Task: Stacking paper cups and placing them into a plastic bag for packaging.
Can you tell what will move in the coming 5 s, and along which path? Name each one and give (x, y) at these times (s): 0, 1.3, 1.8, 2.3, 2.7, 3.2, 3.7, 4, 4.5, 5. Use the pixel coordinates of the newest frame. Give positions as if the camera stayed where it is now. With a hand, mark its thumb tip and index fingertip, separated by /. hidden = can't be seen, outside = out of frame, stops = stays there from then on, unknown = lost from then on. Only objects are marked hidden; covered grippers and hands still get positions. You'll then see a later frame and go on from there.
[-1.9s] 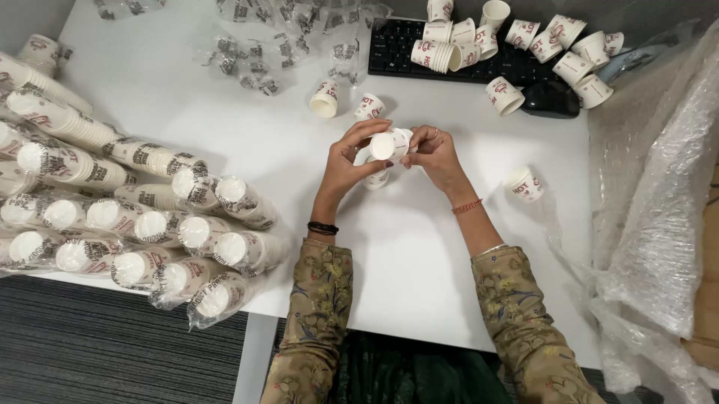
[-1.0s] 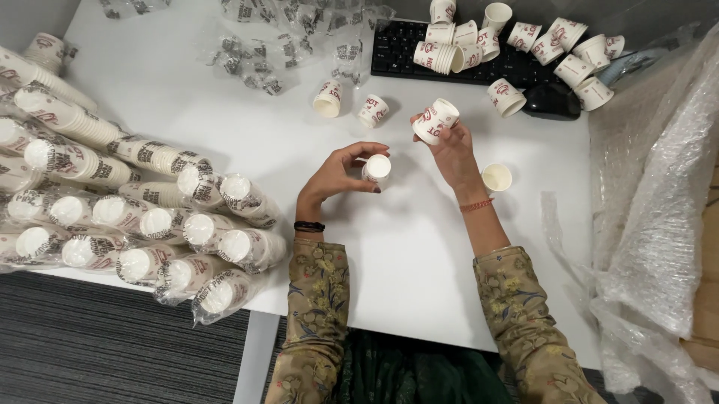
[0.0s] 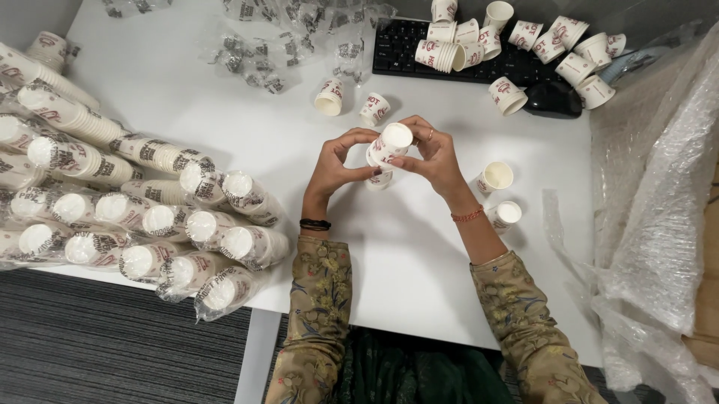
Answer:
tall stack of paper cups: (380, 176) (388, 172) (393, 179) (392, 179) (391, 176) (393, 176) (387, 176) (391, 176) (397, 177) (395, 183)
nested white paper cups: (390, 145) (392, 128) (404, 120) (404, 159) hidden hidden hidden hidden hidden hidden
nested white paper cups: (495, 177) (495, 177) (495, 177) (500, 181) (502, 182) (504, 184) (461, 189) (452, 193) (492, 181) (417, 180)
left hand: (377, 173)/(380, 142) (382, 195)/(392, 156) (393, 208)/(406, 149) (393, 207)/(404, 169) (392, 209)/(408, 159) (392, 185)/(403, 148) (420, 181)/(414, 152) (422, 178)/(425, 152) (405, 181)/(407, 149) (389, 200)/(399, 159)
right hand: (391, 164)/(389, 138) (395, 138)/(402, 111) (400, 132)/(417, 103) (412, 177)/(411, 151) (428, 181)/(419, 155) (488, 191)/(491, 154) (445, 195)/(466, 157) (430, 199)/(440, 163) (458, 186)/(472, 155) (401, 180)/(418, 154)

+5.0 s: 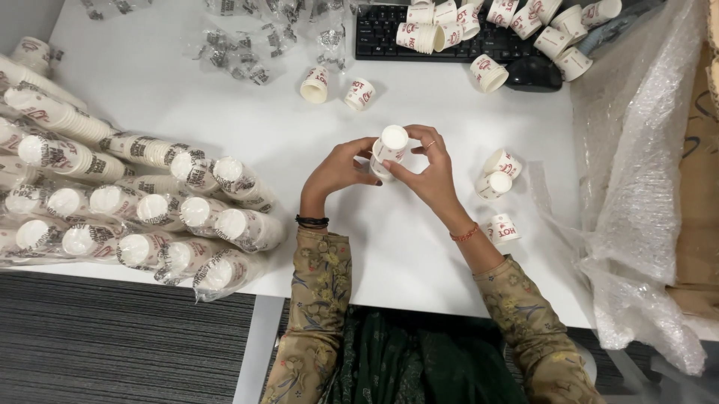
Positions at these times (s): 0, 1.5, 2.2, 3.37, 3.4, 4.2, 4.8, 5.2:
tall stack of paper cups: (382, 166) (423, 184) (425, 177) stops
white paper cup with red print: (359, 93) (359, 93) (356, 88) (425, 158) (426, 157) hidden hidden hidden
white paper cup with red print: (494, 185) (494, 185) (494, 166) hidden hidden hidden hidden hidden
white paper cup with red print: (504, 165) (504, 165) (504, 165) (553, 107) (554, 107) (438, 162) hidden hidden
left hand: (379, 185)/(386, 143) (406, 203)/(422, 171) (366, 106)/(343, 78) (414, 177)/(431, 155) (415, 178)/(432, 156) (375, 126)/(368, 84) (330, 99)/(297, 80) (330, 101)/(310, 84)
right hand: (387, 162)/(402, 135) (460, 169)/(464, 166) (481, 176)/(514, 156) (533, 125)/(557, 105) (534, 123)/(558, 104) (442, 178)/(448, 161) (417, 205)/(438, 160) (422, 162)/(446, 120)

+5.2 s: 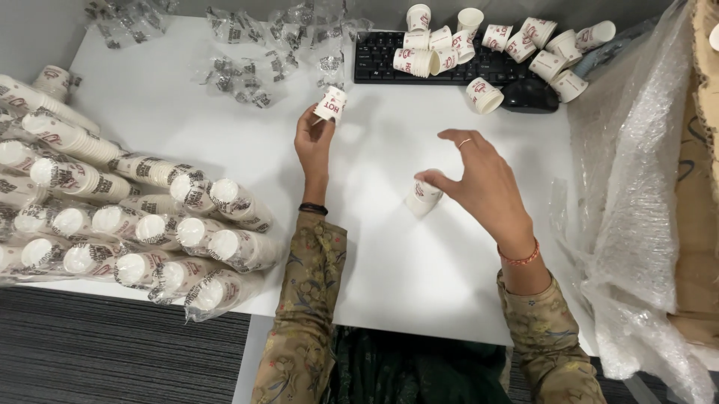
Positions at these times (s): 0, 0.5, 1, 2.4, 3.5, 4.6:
tall stack of paper cups: (424, 196) (424, 196) (424, 196) (428, 180) (417, 186) (416, 175)
nested white paper cups: (329, 105) (390, 157) (390, 151) (433, 173) hidden hidden
nested white paper cups: (484, 95) (484, 95) (484, 95) (484, 95) (488, 106) (471, 147)
left hand: (333, 122)/(314, 106) (380, 180)/(383, 139) (381, 176)/(380, 137) (431, 200)/(428, 161) (395, 178)/(416, 145) (423, 175)/(424, 149)
right hand: (419, 182)/(442, 142) (403, 164)/(422, 127) (432, 189)/(445, 142) (479, 118)/(497, 87) (491, 113)/(493, 98) (494, 131)/(491, 121)

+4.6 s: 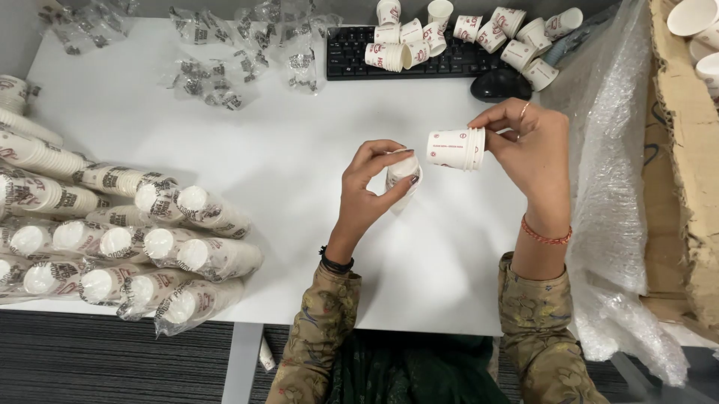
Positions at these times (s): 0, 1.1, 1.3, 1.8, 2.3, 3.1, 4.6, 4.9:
clear printed plastic bag: (301, 64) (301, 64) (301, 64) (301, 64) (301, 64) (301, 64) (425, 80) (423, 93)
nested white paper cups: (456, 148) (437, 158) (420, 163) (488, 101) (443, 128) hidden hidden hidden
left hand: (410, 179)/(409, 152) (424, 193)/(406, 140) (408, 181)/(398, 143) (400, 166)/(387, 137) (424, 177)/(403, 139) (360, 136)/(337, 111) (369, 135)/(362, 136) (323, 106)/(349, 75)
right hand: (479, 130)/(476, 121) (458, 141)/(445, 132) (448, 154)/(428, 137) (483, 114)/(484, 67) (435, 142)/(448, 114) (428, 159)/(436, 148) (484, 112)/(506, 83) (507, 116)/(517, 106)

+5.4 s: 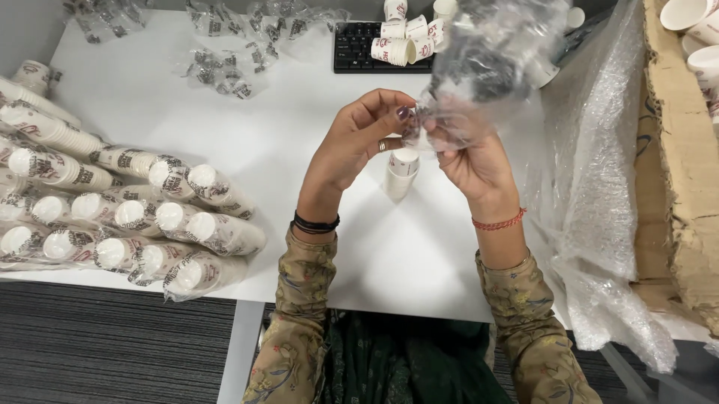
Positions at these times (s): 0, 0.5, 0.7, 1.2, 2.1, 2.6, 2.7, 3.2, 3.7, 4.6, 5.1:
tall stack of paper cups: (401, 174) (401, 174) (401, 174) (401, 174) (406, 177) (381, 139) (362, 131) (371, 122) (365, 125) (355, 119) (360, 121)
clear printed plastic bag: (483, 67) (411, 83) (417, 93) (442, 103) (413, 159) (375, 126) (356, 123) (367, 117) (367, 125) (352, 115) (357, 117)
left hand: (401, 110)/(409, 105) (384, 143)/(387, 135) (384, 151)/(389, 140) (376, 160)/(376, 151) (373, 186)/(380, 185) (398, 175)/(393, 153) (384, 152)/(380, 148) (399, 163)/(383, 175) (411, 161)/(395, 168) (367, 150)/(351, 118) (380, 151)/(378, 126)
right hand: (452, 114)/(435, 101) (435, 131)/(436, 111) (436, 144)/(430, 118) (424, 154)/(418, 131) (410, 183)/(412, 177) (414, 166)/(401, 143) (408, 170)/(389, 124) (390, 146)/(382, 109) (391, 140)/(404, 125) (376, 144)/(386, 139) (383, 149)/(377, 109)

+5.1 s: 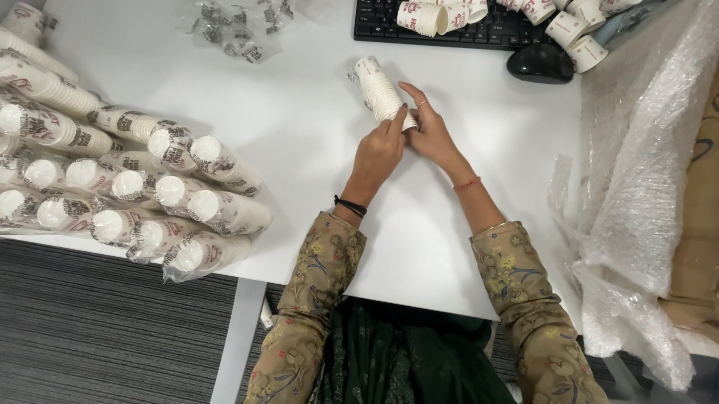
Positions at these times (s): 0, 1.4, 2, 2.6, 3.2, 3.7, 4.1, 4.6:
tall stack of paper cups: (383, 97) (228, 113) (201, 135) stops
clear printed plastic bag: (380, 92) (228, 109) (201, 135) stops
short stack of paper cups: (419, 18) (419, 18) (419, 18) (425, 21) (455, 142) (482, 137) (465, 144) (489, 134)
left hand: (401, 131)/(402, 104) (482, 206)/(485, 207) (479, 191)/(478, 196) (476, 187)/(474, 188) (443, 153)/(438, 123) (434, 163)/(434, 133) (456, 165)/(443, 130) (445, 156)/(455, 129)
right hand: (405, 130)/(402, 85) (262, 155)/(252, 138) (384, 71)/(371, 64) (425, 57)/(421, 37) (464, 149)/(463, 139) (494, 147)/(488, 140) (482, 155)/(480, 145) (501, 142)/(496, 137)

